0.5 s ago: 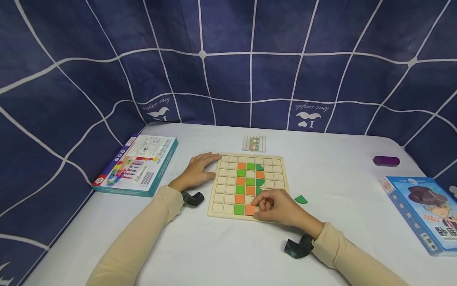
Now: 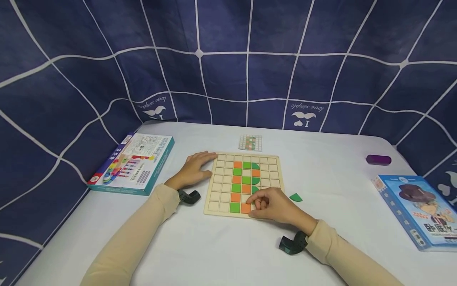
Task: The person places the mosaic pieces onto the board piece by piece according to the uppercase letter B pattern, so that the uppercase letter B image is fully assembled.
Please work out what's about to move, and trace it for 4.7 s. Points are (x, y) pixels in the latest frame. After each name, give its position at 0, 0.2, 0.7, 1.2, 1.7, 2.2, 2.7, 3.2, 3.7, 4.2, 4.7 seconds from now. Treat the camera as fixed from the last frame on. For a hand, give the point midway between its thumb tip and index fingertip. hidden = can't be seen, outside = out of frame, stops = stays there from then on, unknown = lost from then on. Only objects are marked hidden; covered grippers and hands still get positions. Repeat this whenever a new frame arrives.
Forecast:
dark green quarter-circle mosaic tile: (296, 198) (296, 198) (296, 198) (296, 198) (296, 198) (296, 195) (292, 194) (281, 198) (264, 201) (256, 205) (256, 206)
right hand: (247, 213) (247, 212) (261, 200) (290, 190) (298, 193) (298, 197) (292, 196) (282, 199) (266, 202) (259, 206) (258, 207)

